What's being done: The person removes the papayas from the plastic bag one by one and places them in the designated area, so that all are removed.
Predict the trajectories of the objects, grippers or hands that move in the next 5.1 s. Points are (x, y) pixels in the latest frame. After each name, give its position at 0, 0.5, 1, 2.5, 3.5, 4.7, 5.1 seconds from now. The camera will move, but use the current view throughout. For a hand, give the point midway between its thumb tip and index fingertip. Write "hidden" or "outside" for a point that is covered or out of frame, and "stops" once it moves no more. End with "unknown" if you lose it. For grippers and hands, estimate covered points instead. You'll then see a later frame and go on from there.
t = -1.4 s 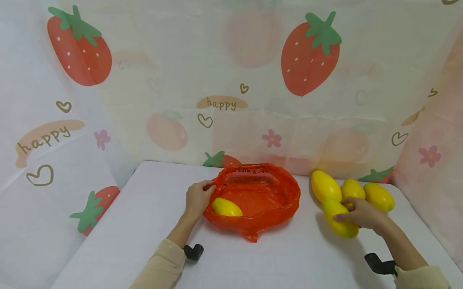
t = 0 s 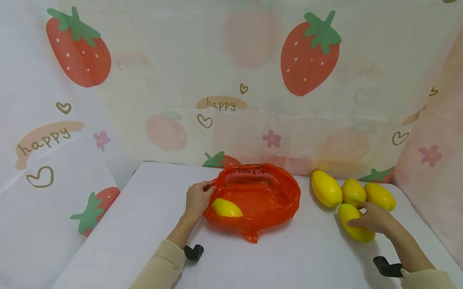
right hand: (341, 211) (341, 209) (343, 204) (312, 180) (275, 174) (239, 183) (232, 190)

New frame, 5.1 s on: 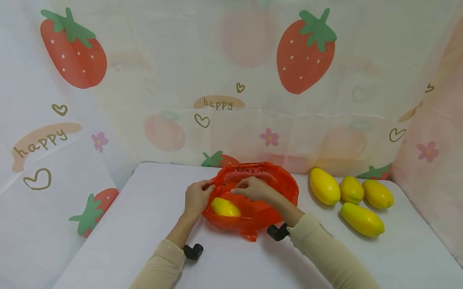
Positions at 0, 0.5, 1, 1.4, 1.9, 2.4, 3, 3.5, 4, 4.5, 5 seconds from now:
yellow papaya: (226, 209) (226, 209) (225, 207) (225, 208) (225, 208) (225, 208) (229, 206) (234, 201) (239, 196) (242, 195) (244, 195)
right hand: (231, 189) (224, 197) (221, 202) (219, 205) (220, 204) (221, 204) (223, 202) (228, 195) (233, 189) (236, 188) (238, 188)

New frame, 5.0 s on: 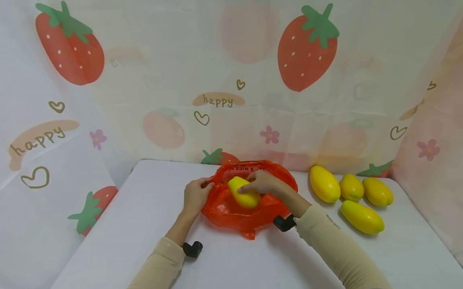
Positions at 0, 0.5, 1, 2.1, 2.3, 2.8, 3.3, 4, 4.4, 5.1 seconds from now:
yellow papaya: (244, 193) (245, 192) (248, 192) (253, 191) (254, 190) (260, 186) (273, 182) (292, 182) (306, 180) (328, 179)
right hand: (238, 186) (239, 185) (242, 186) (247, 184) (248, 183) (253, 178) (265, 176) (282, 176) (295, 173) (316, 171)

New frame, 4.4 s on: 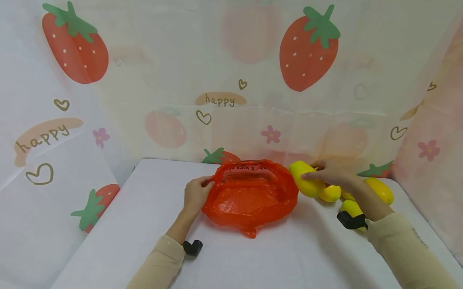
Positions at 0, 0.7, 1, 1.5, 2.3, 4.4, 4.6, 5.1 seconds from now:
yellow papaya: (307, 179) (329, 178) (336, 179) (350, 183) (365, 188) hidden hidden hidden
right hand: (296, 172) (316, 170) (321, 172) (336, 173) (353, 179) unknown

